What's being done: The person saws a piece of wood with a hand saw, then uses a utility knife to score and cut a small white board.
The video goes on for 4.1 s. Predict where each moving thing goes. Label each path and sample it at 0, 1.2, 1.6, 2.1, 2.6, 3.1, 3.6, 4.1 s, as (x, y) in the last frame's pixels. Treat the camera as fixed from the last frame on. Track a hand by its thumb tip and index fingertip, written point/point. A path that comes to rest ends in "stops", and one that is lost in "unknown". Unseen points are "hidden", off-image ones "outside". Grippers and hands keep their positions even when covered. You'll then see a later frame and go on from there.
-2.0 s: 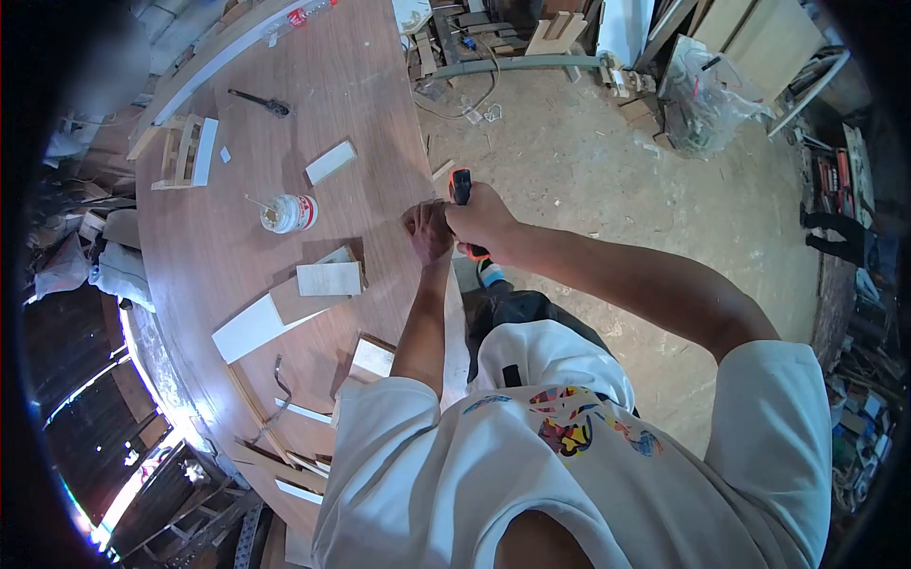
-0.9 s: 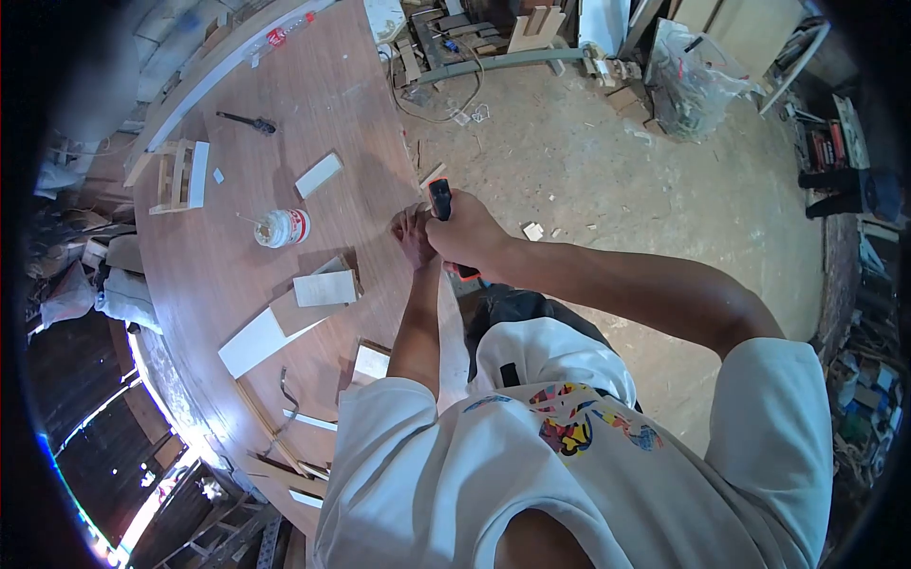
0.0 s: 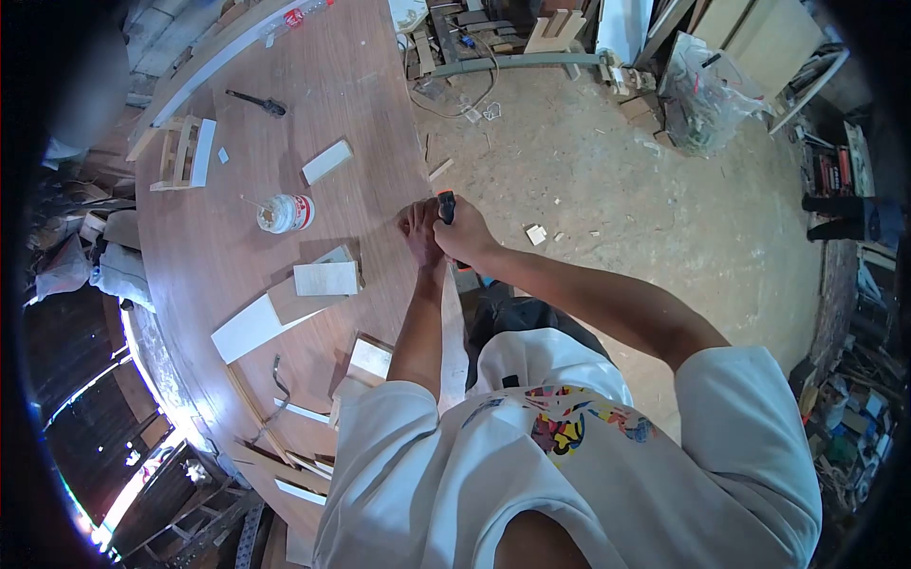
hand saw with orange and black handle: (446, 206) (448, 210) (470, 210) (448, 204) (449, 215) (457, 202) (446, 207) (446, 170)
right hand: (439, 222)/(442, 213) (441, 225)/(446, 217) (458, 231)/(460, 222) (444, 228)/(448, 220) (445, 234)/(451, 227) (448, 225)/(449, 221) (439, 222)/(439, 225) (439, 204)/(442, 205)

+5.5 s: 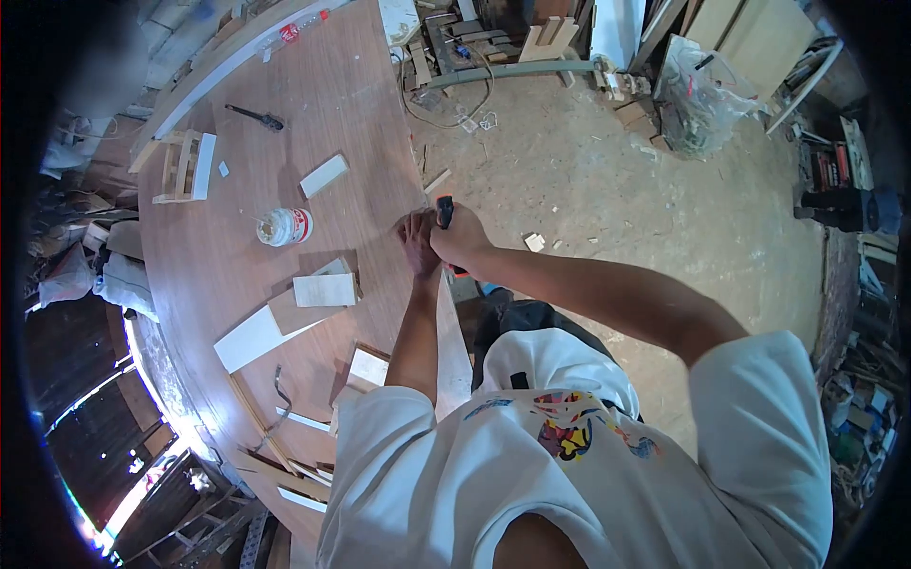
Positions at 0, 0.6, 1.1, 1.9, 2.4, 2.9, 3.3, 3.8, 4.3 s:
hand saw with orange and black handle: (444, 212) (440, 204) (444, 217) (447, 233) (456, 242) (442, 218) (451, 222) (395, 187) (451, 206)
right hand: (439, 228)/(441, 224) (430, 218)/(432, 217) (439, 236)/(438, 231) (442, 255)/(439, 246) (452, 265)/(448, 253) (435, 238)/(441, 231) (444, 244)/(444, 240) (394, 219)/(391, 220) (445, 231)/(445, 227)

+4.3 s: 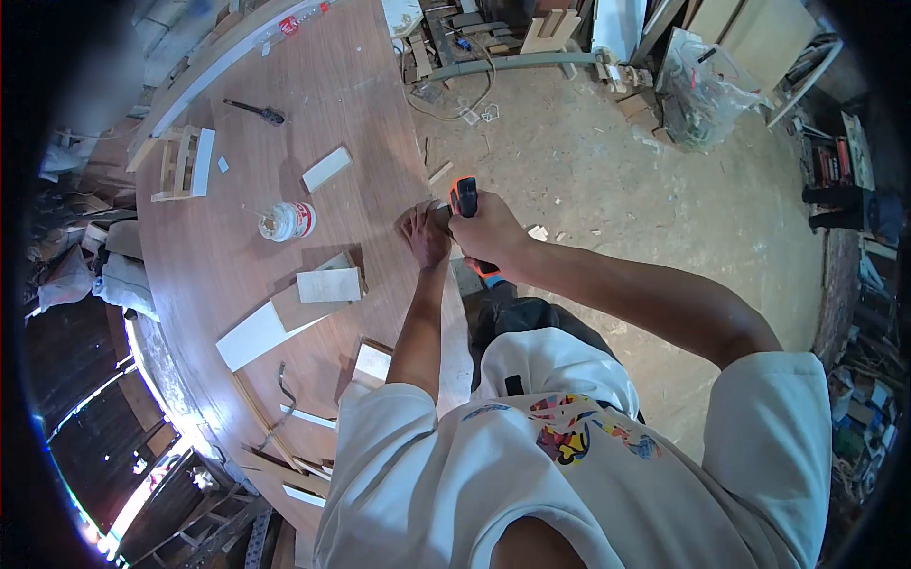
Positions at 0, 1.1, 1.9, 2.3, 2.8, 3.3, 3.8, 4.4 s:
hand saw with orange and black handle: (463, 199) (470, 220) (451, 216) (472, 233) (445, 212) (480, 255) (445, 210) (473, 248)
right hand: (456, 224)/(456, 220) (461, 246)/(461, 240) (445, 238)/(447, 231) (468, 259)/(467, 251) (444, 230)/(445, 226) (484, 289)/(487, 284) (440, 227)/(443, 223) (471, 279)/(474, 267)

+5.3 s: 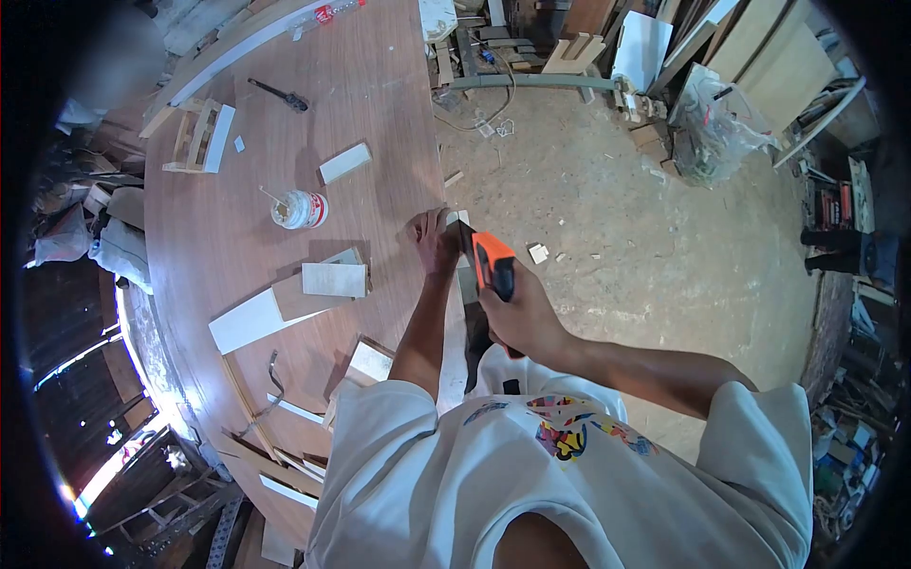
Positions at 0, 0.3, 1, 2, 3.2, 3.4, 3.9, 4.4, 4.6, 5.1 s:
hand saw with orange and black handle: (488, 257) (466, 224) (491, 283) (497, 312) (470, 180) (466, 194) (465, 204) (488, 202) (469, 205) (470, 206)
right hand: (483, 285)/(487, 276) (459, 254)/(461, 245) (488, 331)/(492, 315) (492, 368)/(496, 344) (458, 211)/(460, 206) (457, 216)/(456, 213) (455, 217)/(458, 213) (477, 226)/(482, 222) (463, 220)/(465, 216) (458, 217)/(459, 211)

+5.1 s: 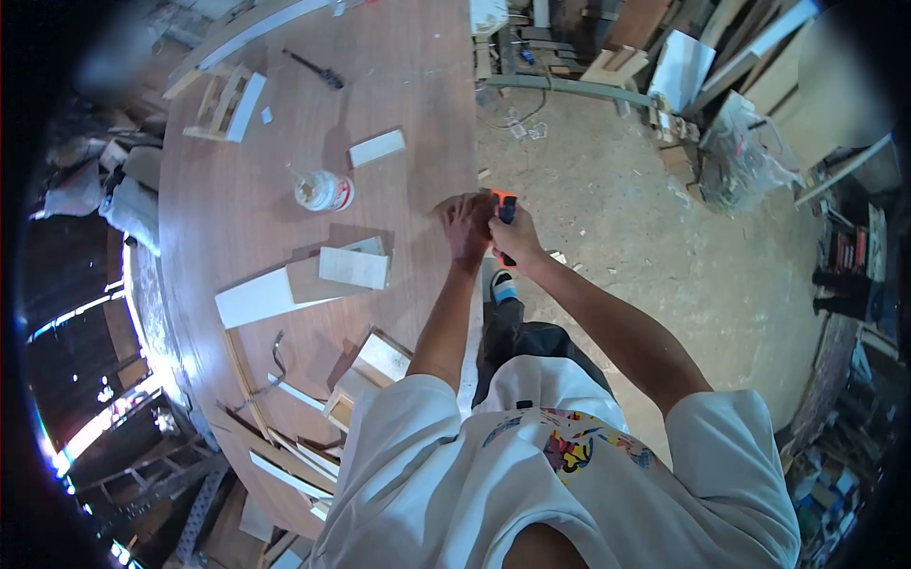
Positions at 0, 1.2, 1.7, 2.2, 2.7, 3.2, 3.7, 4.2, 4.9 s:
hand saw with orange and black handle: (505, 211) (498, 202) (535, 208) (500, 209) (533, 250) (503, 211) (533, 288) (506, 209) (544, 229)
right hand: (491, 221)/(494, 214) (488, 214)/(492, 210) (522, 231)/(524, 226) (492, 228)/(496, 222) (521, 281)/(521, 263) (490, 238)/(496, 224) (516, 338)/(521, 316) (494, 230)/(501, 218) (541, 236)/(542, 231)

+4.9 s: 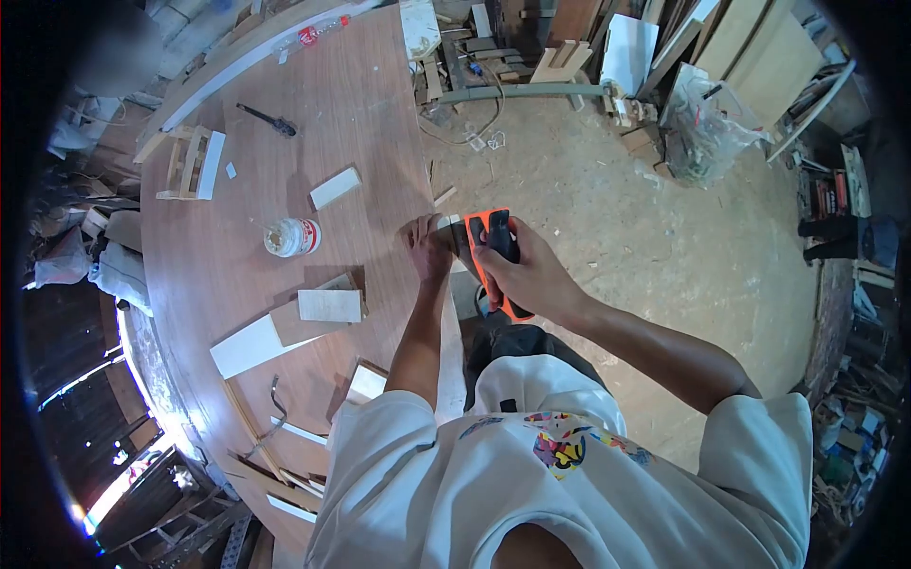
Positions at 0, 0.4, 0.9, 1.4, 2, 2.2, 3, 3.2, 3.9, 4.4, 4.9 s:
hand saw with orange and black handle: (484, 242) (481, 260) (463, 247) (469, 240) (458, 253) (471, 252) (468, 248) (486, 283) (481, 278) (465, 233) (477, 265)
right hand: (481, 250)/(485, 244) (473, 290)/(475, 276) (461, 282)/(466, 278) (455, 262)/(463, 252) (457, 291)/(463, 287) (466, 285)/(471, 280) (460, 277)/(466, 269) (481, 329)/(486, 318) (479, 327)/(480, 314) (462, 271)/(465, 266) (474, 311)/(476, 302)

